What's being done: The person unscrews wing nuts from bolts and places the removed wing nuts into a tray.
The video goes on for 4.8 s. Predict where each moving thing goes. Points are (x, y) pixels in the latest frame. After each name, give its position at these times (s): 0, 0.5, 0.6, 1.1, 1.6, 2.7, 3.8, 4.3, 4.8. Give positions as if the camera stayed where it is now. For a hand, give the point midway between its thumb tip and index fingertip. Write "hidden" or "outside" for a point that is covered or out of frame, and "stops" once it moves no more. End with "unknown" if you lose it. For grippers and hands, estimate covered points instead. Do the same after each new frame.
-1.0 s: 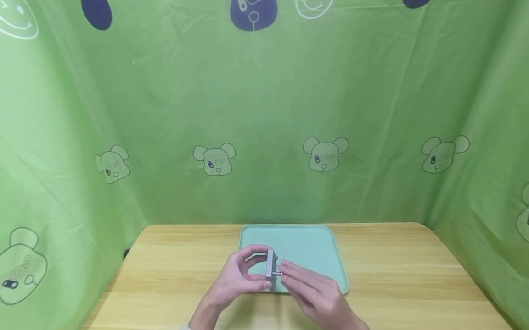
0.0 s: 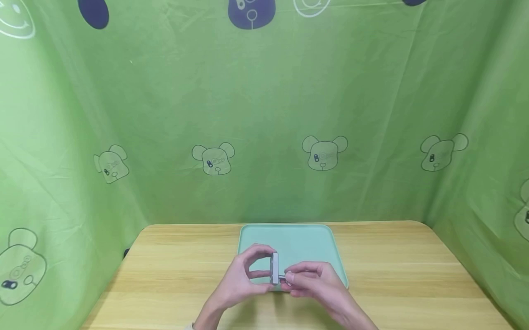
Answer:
right hand: (299, 273) (296, 274) (296, 276) (298, 279) (301, 261) (295, 272) (300, 262) (297, 269) (296, 271)

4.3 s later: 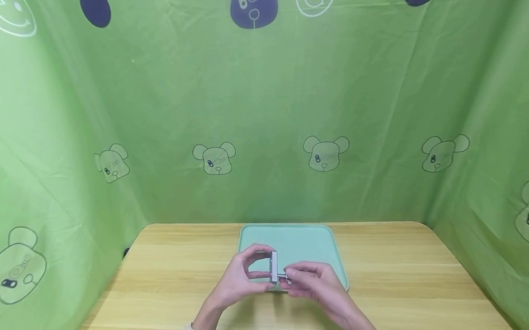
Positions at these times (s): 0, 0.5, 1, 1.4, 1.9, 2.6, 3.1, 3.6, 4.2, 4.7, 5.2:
right hand: (298, 270) (297, 272) (296, 281) (298, 277) (304, 262) (301, 275) (298, 274) (300, 278) (302, 261) (300, 271) (298, 271)

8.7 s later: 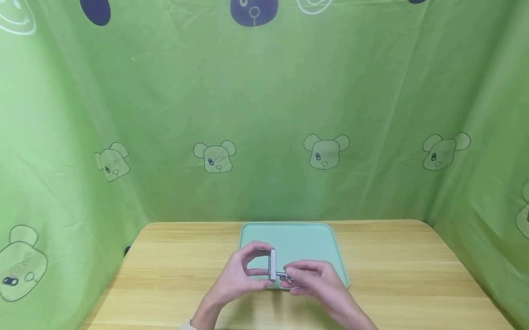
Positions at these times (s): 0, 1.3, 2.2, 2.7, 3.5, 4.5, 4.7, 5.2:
right hand: (299, 268) (298, 277) (300, 271) (297, 272) (294, 274) (301, 269) (299, 272) (302, 280)

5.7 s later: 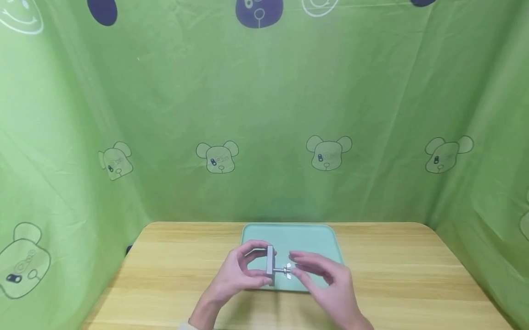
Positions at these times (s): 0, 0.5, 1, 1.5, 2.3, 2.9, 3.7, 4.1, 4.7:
right hand: (304, 265) (302, 271) (301, 272) (303, 277) (306, 260) (302, 273) (299, 281) (297, 274) (303, 270)

